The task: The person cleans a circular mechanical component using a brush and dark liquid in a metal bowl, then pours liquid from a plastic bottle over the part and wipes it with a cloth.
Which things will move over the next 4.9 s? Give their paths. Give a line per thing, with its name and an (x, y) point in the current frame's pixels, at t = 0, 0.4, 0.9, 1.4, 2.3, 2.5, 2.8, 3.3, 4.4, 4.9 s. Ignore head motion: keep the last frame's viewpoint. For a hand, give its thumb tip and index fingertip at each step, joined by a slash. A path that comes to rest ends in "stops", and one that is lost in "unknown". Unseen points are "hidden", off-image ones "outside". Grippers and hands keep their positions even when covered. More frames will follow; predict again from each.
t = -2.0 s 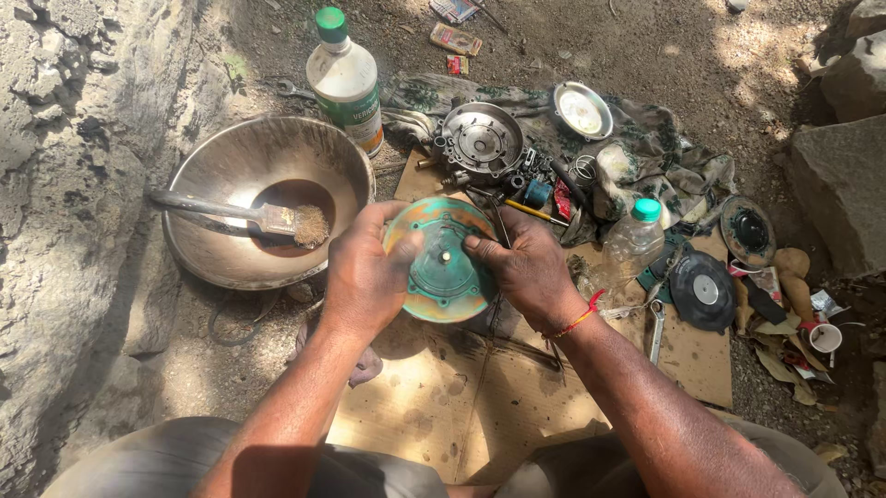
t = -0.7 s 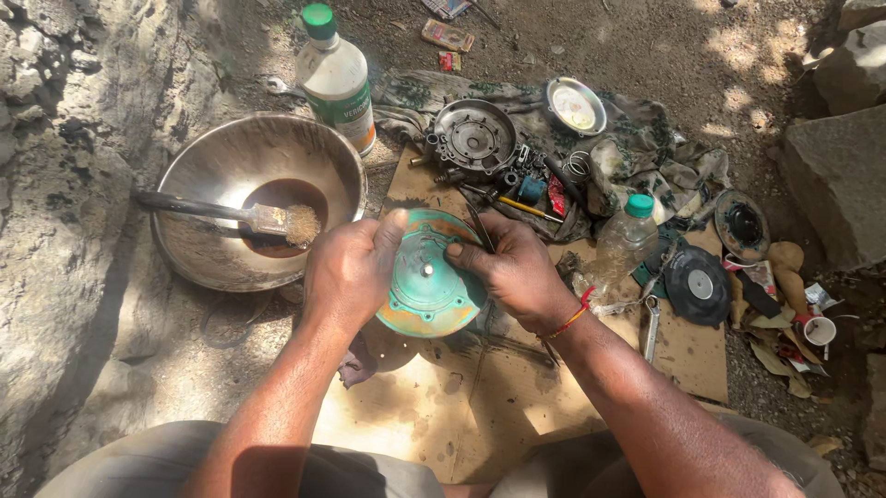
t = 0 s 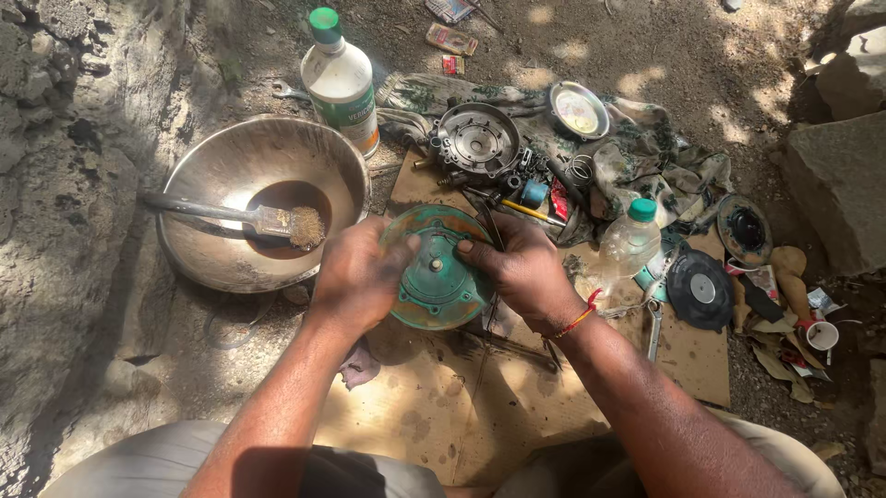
round green metal cover with rust patches: (436, 267) (431, 276) (430, 265) (445, 243) (429, 273) (425, 279) (438, 270) (427, 269) (426, 284) (422, 292)
long flat metal scraper blade: (494, 234) (485, 235) (576, 289) (554, 289) (470, 259) (554, 303) (562, 303) (576, 304) (577, 288) (572, 282)
left hand: (414, 241)/(409, 238) (399, 213)/(399, 257) (395, 206)/(396, 258) (418, 219)/(422, 263) (404, 221)/(420, 251) (403, 226)/(428, 244) (406, 225)/(430, 237) (395, 222)/(410, 235) (405, 241)/(418, 250) (406, 246)/(418, 257)
right hand: (459, 245)/(453, 227) (453, 253)/(453, 243) (467, 238)/(475, 212) (444, 277)/(451, 259) (441, 272)/(444, 246) (441, 271)/(450, 248) (472, 218)/(471, 208) (461, 243)/(461, 222) (446, 249)/(463, 248) (440, 264)/(455, 257)

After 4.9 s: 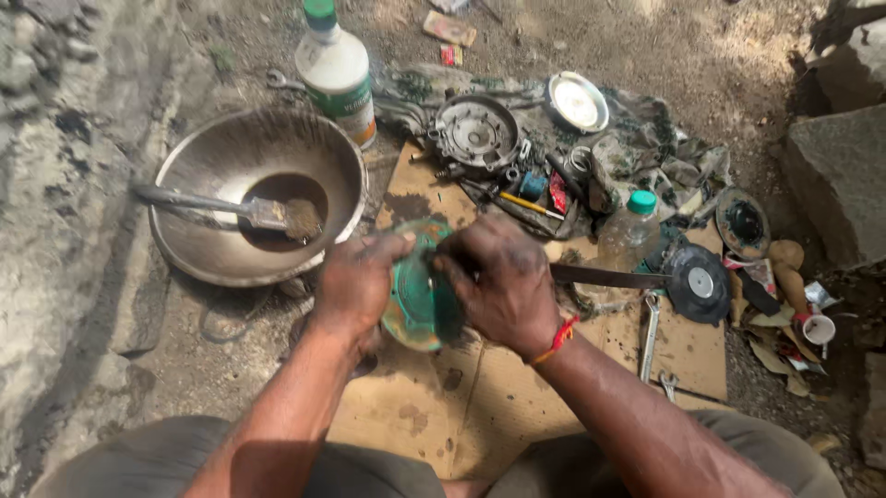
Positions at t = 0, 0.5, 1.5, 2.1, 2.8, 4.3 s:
round green metal cover with rust patches: (419, 285) (420, 284) (427, 279) (429, 258) (402, 234) (409, 237)
long flat metal scraper blade: (570, 274) (571, 271) (574, 291) (582, 297) (558, 308) (566, 318)
left hand: (403, 239)/(416, 250) (410, 238)/(417, 253) (403, 228)/(416, 243) (395, 222)/(409, 225) (336, 198)/(380, 193) (357, 209)/(396, 202)
right hand: (437, 257)/(452, 249) (435, 257)/(449, 248) (443, 247)/(451, 243) (464, 225)/(482, 208) (417, 283)/(406, 262) (427, 270)/(430, 240)

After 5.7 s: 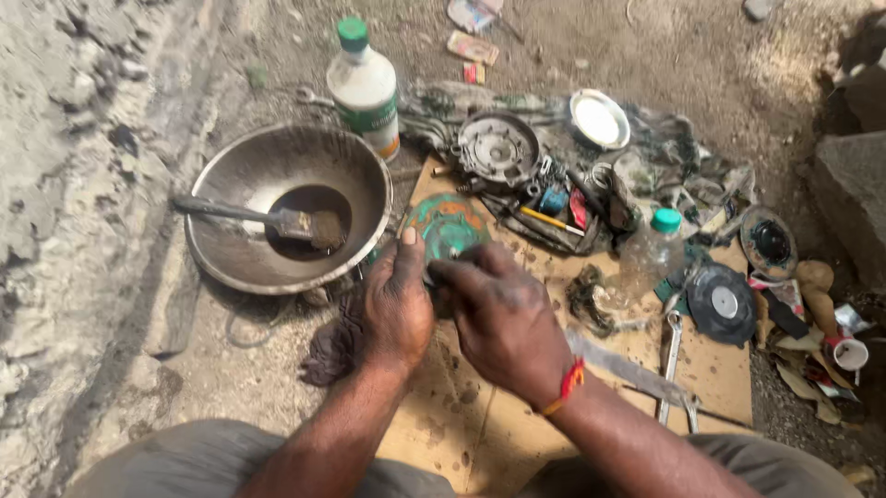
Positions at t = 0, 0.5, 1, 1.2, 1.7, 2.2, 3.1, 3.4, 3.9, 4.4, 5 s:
round green metal cover with rust patches: (446, 238) (454, 261) (445, 251) (451, 238) (456, 237) (450, 237) (457, 239) (452, 256) (446, 247) (453, 243) (450, 259)
long flat metal scraper blade: (584, 347) (593, 343) (602, 340) (596, 336) (601, 337) (593, 337) (598, 367) (594, 328) (595, 328) (599, 337) (605, 339)
left hand: (400, 233)/(440, 237) (429, 241)/(438, 272) (447, 282)/(458, 256) (451, 286)/(462, 257) (456, 290)/(464, 254) (449, 282)/(455, 247) (454, 288)/(471, 251) (458, 293)/(470, 255) (452, 291)/(463, 251) (459, 295)/(469, 260) (456, 294)/(465, 249)
right hand: (449, 278)/(439, 253) (468, 254)/(471, 231) (463, 277)/(455, 254) (457, 273)/(450, 254) (464, 266)/(458, 245) (456, 270)/(453, 250) (462, 266)/(459, 249) (474, 249)/(473, 232) (460, 270)/(452, 247) (462, 269)/(457, 246) (466, 265)/(459, 246)

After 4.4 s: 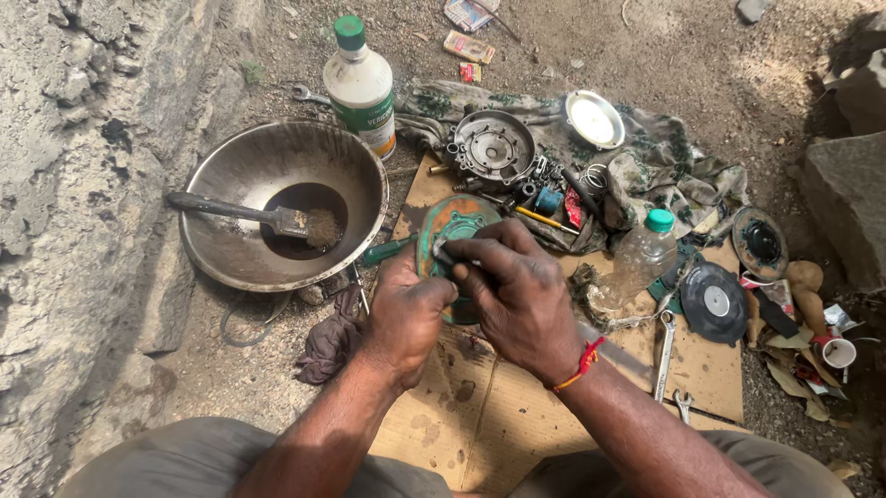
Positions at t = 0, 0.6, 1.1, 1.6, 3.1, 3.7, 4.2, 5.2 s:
round green metal cover with rust patches: (448, 242) (445, 258) (441, 248) (444, 251) (448, 258) (458, 257) (457, 268) (442, 261)
long flat metal scraper blade: (592, 335) (598, 337) (587, 329) (592, 325) (542, 345) (548, 344) (525, 232) (594, 318)
left hand: (454, 293)/(465, 259) (451, 293)/(460, 248) (448, 289)/(458, 261) (447, 293)/(460, 255) (413, 218)/(410, 261) (437, 252)/(413, 210) (415, 214)/(443, 221) (391, 222)/(429, 225)
right hand: (458, 267)/(453, 245) (461, 263)/(454, 244) (451, 269)/(446, 250) (455, 268)/(448, 248) (473, 251)/(468, 230) (487, 244)/(481, 232) (491, 228)/(480, 227) (462, 267)/(472, 256)

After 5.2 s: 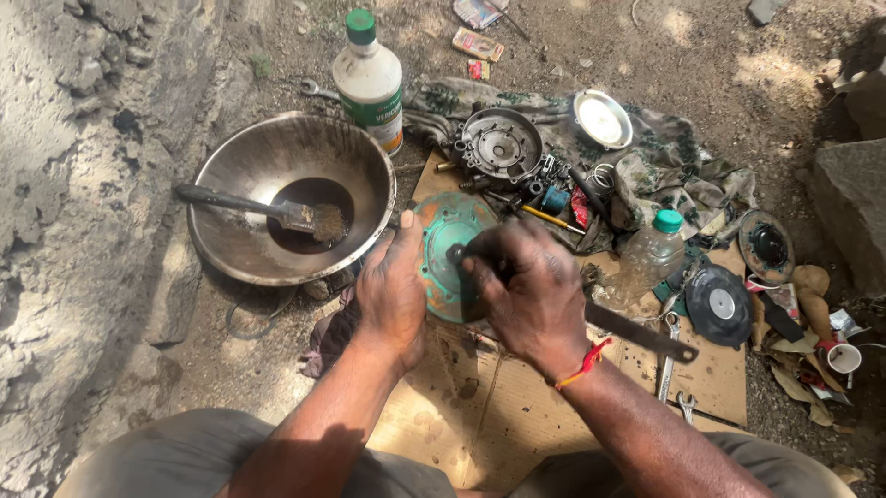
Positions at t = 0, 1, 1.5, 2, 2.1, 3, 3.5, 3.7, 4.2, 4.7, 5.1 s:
round green metal cover with rust patches: (448, 257) (450, 281) (449, 295) (447, 296) (444, 297) (450, 301) (466, 276) (463, 285) (470, 274) (462, 279) (464, 282)
long flat metal scraper blade: (601, 317) (595, 297) (594, 285) (587, 287) (585, 287) (588, 287) (611, 309) (610, 302) (617, 305) (612, 295) (612, 293)
left hand: (398, 218)/(436, 222) (415, 224)/(451, 236) (424, 236)/(454, 254) (423, 235)/(447, 261) (422, 235)/(449, 255) (430, 241)/(458, 256) (419, 230)/(455, 229) (424, 234)/(459, 235) (455, 281)/(471, 228) (441, 270)/(463, 245) (443, 275)/(469, 251)
right hand: (469, 264)/(480, 253) (459, 270)/(470, 254) (460, 284)/(460, 272) (452, 283)/(462, 276) (451, 292)/(460, 281) (461, 280)/(472, 267) (494, 237)/(504, 233) (484, 242)/(494, 238) (496, 237)/(505, 232) (480, 245)/(493, 238) (476, 250)/(489, 242)

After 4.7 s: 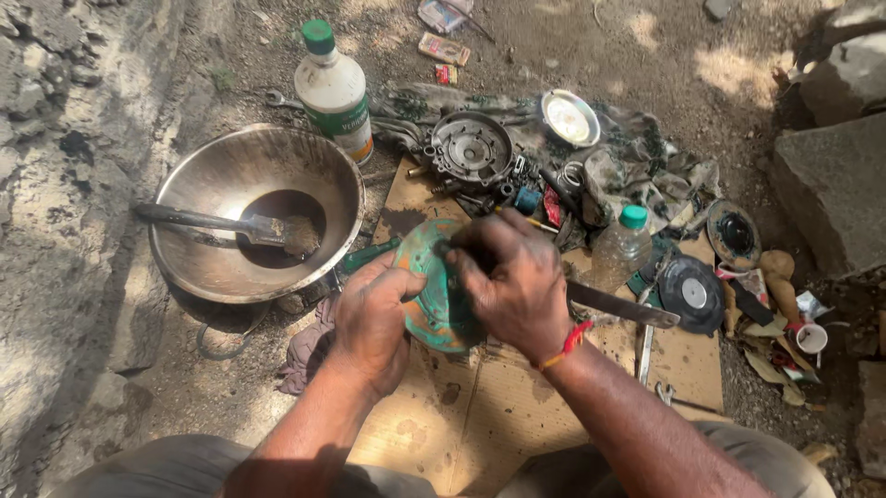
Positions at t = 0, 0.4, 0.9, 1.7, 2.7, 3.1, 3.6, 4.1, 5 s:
round green metal cover with rust patches: (436, 286) (438, 290) (435, 298) (456, 316) (460, 323) (455, 311) (468, 285) (445, 297) (443, 314)
long flat metal scraper blade: (581, 295) (582, 293) (575, 295) (579, 305) (579, 324) (452, 241) (564, 364) (430, 244) (575, 335)
left hand: (414, 279)/(435, 252) (416, 284)/(441, 258) (426, 289)/(450, 258) (445, 311)/(462, 266) (452, 316)/(468, 273) (446, 308)/(467, 271) (475, 302)/(484, 290) (454, 301)/(467, 283) (447, 312)/(466, 295)
right hand: (450, 252)/(462, 244) (446, 257)/(459, 249) (444, 262)/(455, 253) (440, 255)/(449, 241) (450, 256)/(457, 247) (463, 249)/(469, 240) (492, 221)/(498, 221) (452, 256)/(447, 233) (443, 268)/(434, 243)

